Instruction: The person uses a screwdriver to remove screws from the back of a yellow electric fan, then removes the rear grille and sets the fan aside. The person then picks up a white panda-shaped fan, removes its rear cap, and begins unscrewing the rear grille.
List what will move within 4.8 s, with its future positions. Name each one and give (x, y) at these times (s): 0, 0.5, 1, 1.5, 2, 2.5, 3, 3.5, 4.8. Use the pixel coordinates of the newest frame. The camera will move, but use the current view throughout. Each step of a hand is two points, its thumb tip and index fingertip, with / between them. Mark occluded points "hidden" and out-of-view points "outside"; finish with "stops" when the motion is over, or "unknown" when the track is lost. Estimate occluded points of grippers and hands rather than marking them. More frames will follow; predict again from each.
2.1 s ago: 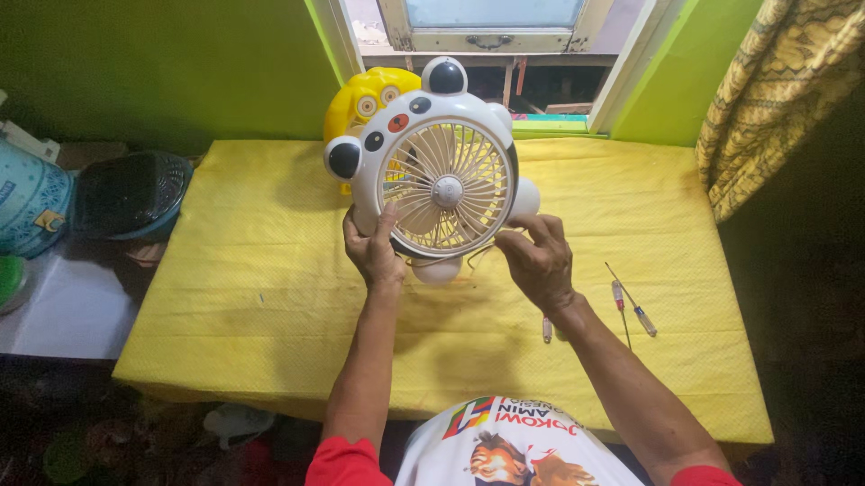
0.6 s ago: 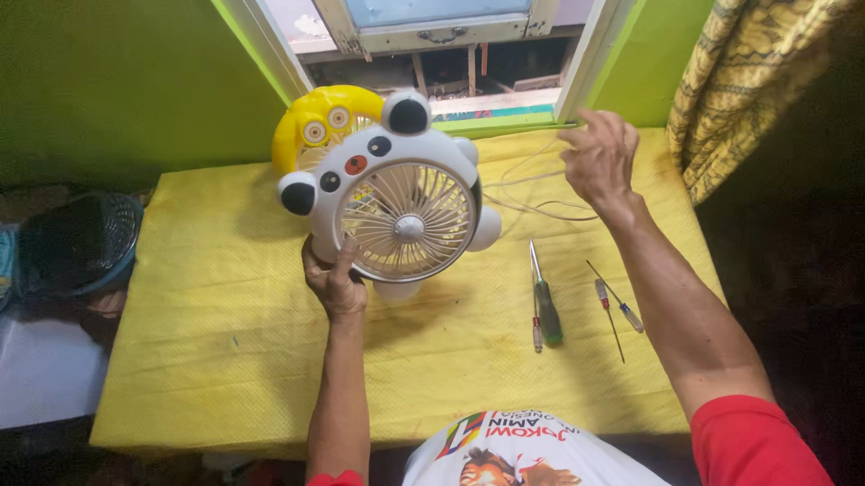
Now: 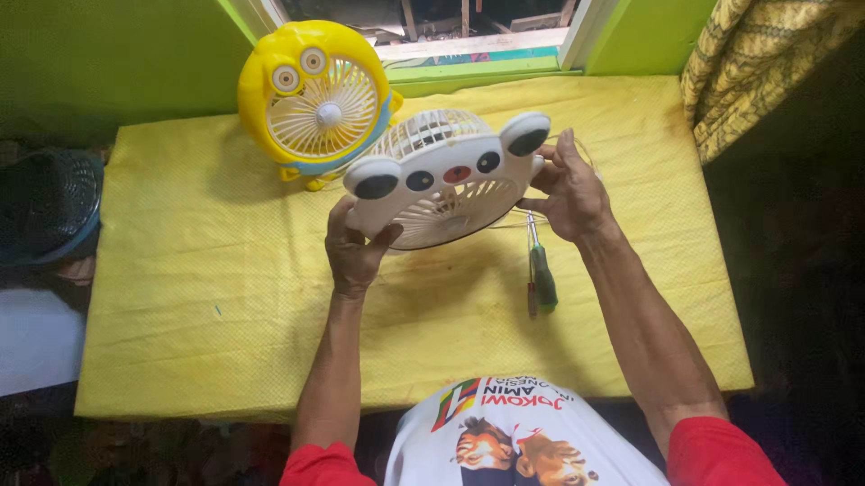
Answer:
white panda-shaped fan: (443, 182) (450, 222) (438, 241) (438, 258) stops
small white round cap: hidden (422, 211) (422, 211) (422, 211) (422, 211) (407, 295) (403, 292) (419, 284) (435, 270)
left hand: (399, 231)/(361, 197) (400, 261)/(385, 232) (391, 282)/(370, 233) (387, 282)/(375, 251) (394, 287)/(381, 253) (443, 308)/(419, 254) (450, 310)/(435, 255) (446, 294)/(445, 271) (448, 290)/(446, 268)
right hand: (570, 134)/(522, 154) (557, 196)/(529, 212) (527, 219)/(518, 236) (501, 240)/(487, 234) (498, 254)/(494, 232) (461, 280)/(457, 265) (448, 289)/(448, 263) stops

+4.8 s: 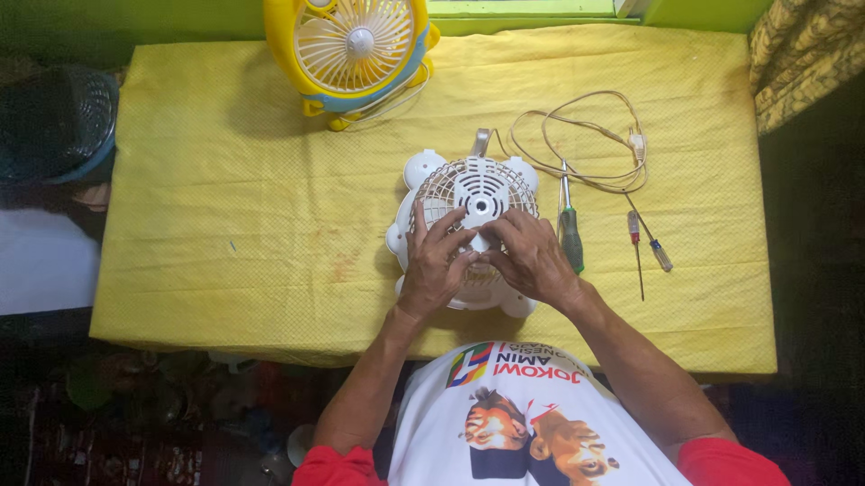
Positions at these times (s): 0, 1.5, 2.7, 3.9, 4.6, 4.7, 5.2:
white panda-shaped fan: (469, 227) (480, 225) (470, 226) (477, 194) stops
small white round cap: (480, 242) (624, 217) (605, 222) stops
green and black screwdriver: (569, 227) (569, 227) (569, 227) (577, 205) (574, 225) (578, 220) (623, 213)
left hand: (475, 257)/(475, 233) (576, 232)/(574, 226) (434, 209)/(396, 188) (447, 212)/(434, 178) (491, 208)/(455, 169) (499, 217)/(480, 176) (504, 230)/(502, 210)
right hand: (480, 256)/(485, 231) (607, 221)/(614, 205) (543, 240)/(538, 232) (564, 218)/(556, 207) (564, 259)/(586, 230) (575, 256)/(592, 230) (629, 218)/(657, 195)

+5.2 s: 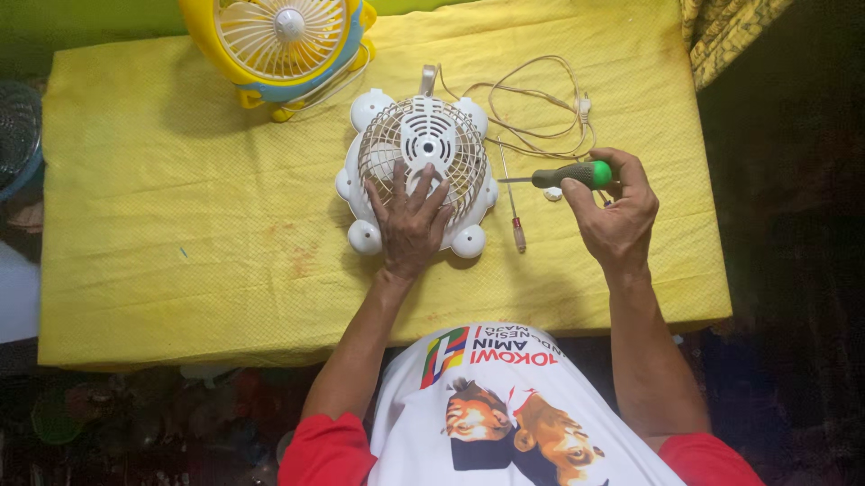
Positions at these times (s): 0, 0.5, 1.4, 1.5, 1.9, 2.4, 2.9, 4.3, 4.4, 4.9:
green and black screwdriver: (561, 177) (494, 209) (479, 212) (480, 212) (481, 214) (476, 217) (482, 217) (483, 224) stops
left hand: (452, 208)/(448, 187) (440, 234)/(456, 226) (446, 237)/(451, 227) (447, 230)/(450, 220) (468, 230)/(475, 212) (479, 252)/(482, 221) (481, 256)/(484, 221) (481, 257)/(479, 229) stops
right hand: (568, 181)/(593, 155) (508, 222)/(520, 185) (493, 234)/(500, 195) (493, 234)/(498, 197) (479, 240)/(495, 198) (484, 246)/(485, 207) (488, 244)/(488, 210) (482, 253)/(478, 219) stops

